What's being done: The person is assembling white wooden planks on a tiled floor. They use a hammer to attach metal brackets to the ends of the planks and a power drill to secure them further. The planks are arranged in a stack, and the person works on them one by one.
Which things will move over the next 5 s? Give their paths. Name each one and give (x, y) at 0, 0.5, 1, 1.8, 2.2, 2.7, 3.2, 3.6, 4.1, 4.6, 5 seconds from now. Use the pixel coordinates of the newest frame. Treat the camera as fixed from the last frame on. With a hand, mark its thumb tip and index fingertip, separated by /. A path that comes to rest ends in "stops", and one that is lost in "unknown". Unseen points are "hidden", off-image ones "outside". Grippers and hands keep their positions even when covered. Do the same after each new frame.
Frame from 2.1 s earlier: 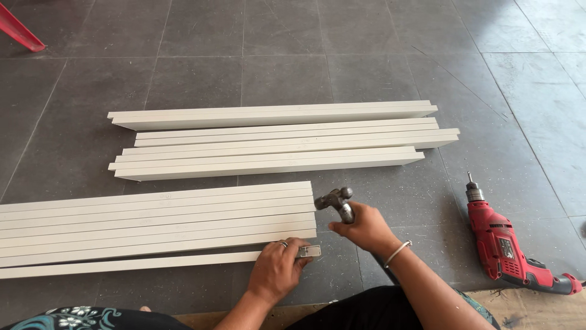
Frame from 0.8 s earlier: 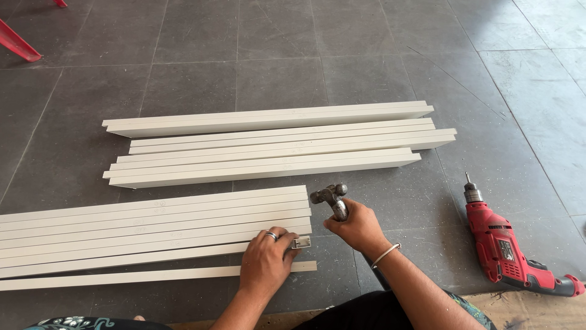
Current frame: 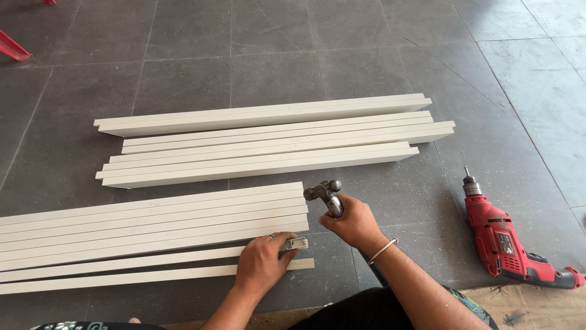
ball-peen hammer: (343, 220) (343, 221) (343, 221) (361, 245) (365, 215) (339, 224) (333, 230) (354, 216) (351, 216) (351, 216) (351, 226)
small metal bracket: (296, 244) (296, 246) (296, 245) (301, 246) (305, 243) (297, 241) (287, 230) (303, 235) stops
left hand: (297, 255)/(291, 239) (299, 257)/(293, 242) (300, 256)/(294, 241) (304, 254)/(300, 241) (310, 253)/(304, 240) (304, 245)/(292, 238) (292, 238)/(282, 227) (304, 244)/(300, 232) stops
right hand: (321, 221)/(332, 219) (320, 222)/(331, 219) (321, 222)/(332, 219) (320, 250)/(336, 244) (337, 209)/(352, 219) (315, 228)/(326, 215) (314, 234)/(322, 222) (331, 212)/(339, 209) (328, 211)/(337, 210) (326, 210)/(339, 211) (321, 216)/(335, 218)

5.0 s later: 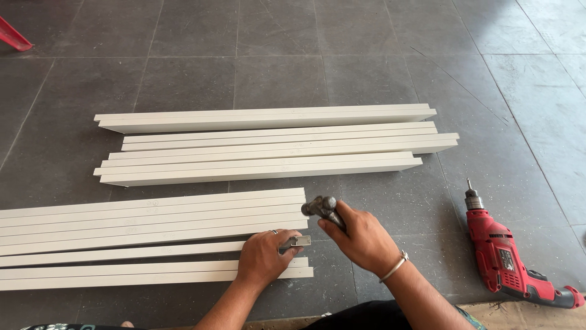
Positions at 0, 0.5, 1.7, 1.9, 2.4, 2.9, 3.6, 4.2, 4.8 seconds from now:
ball-peen hammer: (351, 234) (369, 248) (333, 229) (338, 228) (352, 222) (352, 221) (350, 222) (366, 231) (368, 219)
small metal bracket: (299, 241) (305, 241) (283, 223) (302, 228) (300, 230) (296, 232) (295, 233) (300, 233) (306, 232)
left hand: (300, 250)/(296, 239) (305, 247)/(300, 233) (289, 230)/(279, 218) (304, 238)/(297, 223) (301, 242)/(295, 228) (298, 242)/(294, 228) (297, 244)/(292, 229) (302, 243)/(300, 228) (307, 240)/(302, 228)
right hand: (321, 222)/(334, 224) (319, 232)/(327, 221) (311, 229)/(322, 216) (318, 226)/(328, 215) (328, 214)/(340, 206) (327, 212)/(338, 204) (327, 212)/(338, 204) (326, 222)/(336, 213) (341, 189)/(348, 196)

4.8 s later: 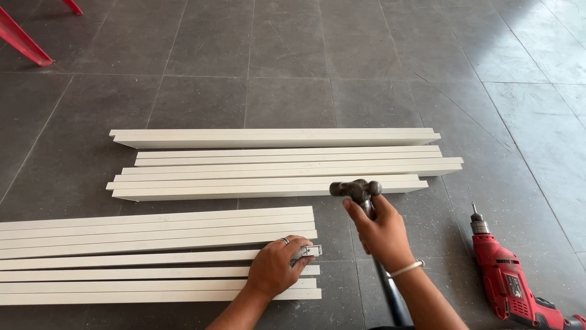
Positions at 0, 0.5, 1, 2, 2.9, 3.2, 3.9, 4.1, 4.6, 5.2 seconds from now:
ball-peen hammer: (374, 240) (337, 255) (337, 256) (339, 256) (354, 248) (388, 230) (372, 231) (360, 234) (334, 245) (339, 247)
small metal bracket: (310, 251) (296, 243) (297, 243) (308, 237) (307, 239) (308, 239) (313, 238) (314, 240) (296, 230) (311, 232)
white wooden plank: (156, 243) (156, 243) (158, 243) (160, 245) (162, 245) (161, 247) (158, 247) (158, 247) (165, 254) (165, 254)
left hand: (311, 260)/(307, 247) (301, 252)/(292, 242) (303, 250)/(293, 244) (305, 248)/(304, 235) (308, 249)/(304, 236) (309, 249)/(306, 235) (317, 246)/(313, 233) (316, 246)/(311, 233) (300, 237)/(293, 230) (312, 242)/(308, 228)
right hand: (347, 209)/(353, 216) (317, 235)/(332, 236) (318, 235)/(330, 234) (319, 238)/(330, 235) (340, 215)/(341, 217) (354, 212)/(356, 214) (343, 209)/(349, 214) (350, 192)/(352, 202) (314, 224)/(328, 223) (323, 232)/(328, 228)

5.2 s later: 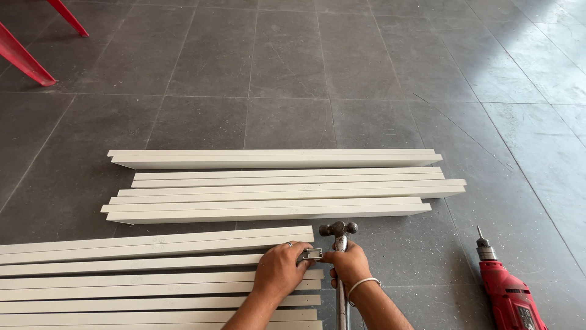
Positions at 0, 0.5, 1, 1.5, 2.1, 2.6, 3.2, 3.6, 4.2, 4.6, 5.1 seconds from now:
ball-peen hammer: (341, 270) (340, 273) (341, 272) (359, 266) (359, 260) (337, 261) stops
small metal bracket: (311, 254) (309, 257) (308, 256) (312, 256) (315, 257) (315, 263) (300, 258) (290, 244) (287, 249) (288, 250) (301, 246)
left hand: (312, 265)/(308, 250) (306, 268)/(306, 252) (306, 267)/(305, 253) (312, 267)/(308, 253) (315, 264)/(309, 249) (303, 266)/(304, 257) (301, 271)/(292, 259) (294, 254)/(287, 245) (293, 257)/(288, 246) (293, 259)/(288, 247) (302, 256)/(295, 240)
right hand: (323, 255)/(328, 249) (323, 256)/(327, 250) (323, 252)/(327, 250) (335, 249)/(337, 247) (347, 221)/(350, 229) (318, 242)/(323, 239) (305, 246)/(315, 244) (304, 247)/(316, 246) (314, 245)/(317, 240) (316, 257)/(312, 250) (320, 255)/(316, 249)

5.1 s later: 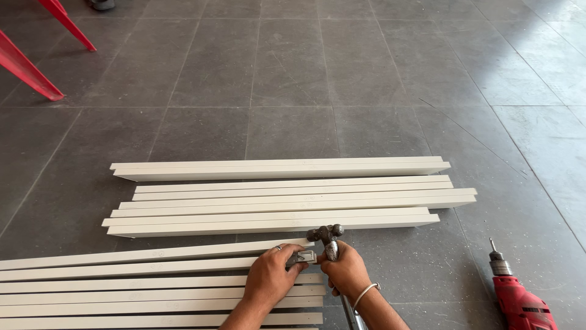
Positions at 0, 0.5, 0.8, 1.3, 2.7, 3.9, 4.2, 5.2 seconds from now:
ball-peen hammer: (340, 272) (339, 273) (339, 274) (347, 272) (363, 268) (354, 262) (355, 263) (350, 264)
small metal bracket: (305, 257) (305, 257) (305, 258) (306, 257) (314, 258) (323, 274) (292, 231) (296, 243)
white wooden plank: (160, 252) (160, 252) (160, 252) (160, 252) (160, 252) (160, 252) (160, 252) (172, 258)
left hand: (307, 268)/(300, 250) (308, 269)/(300, 254) (307, 269)/(302, 255) (308, 269)/(303, 256) (316, 265)/(311, 254) (311, 278)/(309, 263) (297, 237)/(283, 233) (301, 247)/(291, 248)
right hand: (325, 266)/(321, 260) (325, 266)/(321, 260) (324, 267)/(321, 260) (333, 264)/(328, 254) (350, 229)/(345, 240) (340, 233)/(342, 243) (339, 233)/(341, 241) (331, 248)/(344, 248)

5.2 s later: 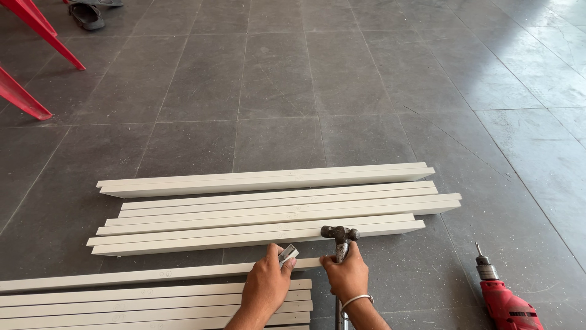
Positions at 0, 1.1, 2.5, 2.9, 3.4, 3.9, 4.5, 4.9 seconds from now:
ball-peen hammer: (342, 273) (358, 269) (385, 272) (405, 289) (399, 294) (402, 288) stops
small metal bracket: (287, 254) (311, 261) (316, 260) (321, 263) (319, 259) (413, 299) (413, 299) hidden
white wooden plank: hidden hidden hidden hidden hidden (140, 329) (163, 327) hidden
white wooden plank: outside outside outside outside outside outside (163, 324) (168, 324)
white wooden plank: (156, 324) (156, 324) (156, 324) (156, 324) (156, 324) (156, 324) (171, 311) (170, 313)
white wooden plank: (156, 313) (156, 313) (156, 313) (156, 313) (156, 313) (156, 313) (151, 303) (171, 301)
white wooden plank: (156, 303) (156, 303) (156, 303) (156, 303) (156, 303) (156, 303) (150, 294) (172, 291)
white wooden plank: (156, 292) (156, 292) (156, 292) (156, 292) (156, 292) (156, 292) (178, 282) (172, 281)
white wooden plank: (160, 274) (171, 274) (169, 276) (167, 275) (158, 272) (168, 263) (205, 266) (178, 271)
left hand: (293, 258)/(283, 259) (308, 273)/(304, 261) (322, 270)/(316, 259) (324, 268)/(317, 251) (322, 261)/(315, 247) (258, 278)/(237, 236) (251, 271)/(235, 247) (265, 285)/(248, 249)
right hand: (323, 257)/(336, 257) (345, 247)/(347, 241) (364, 251)/(376, 262) (376, 271)/(385, 265) (351, 258)/(365, 239) (325, 288)/(341, 252) outside/(270, 303) (417, 290)/(403, 249)

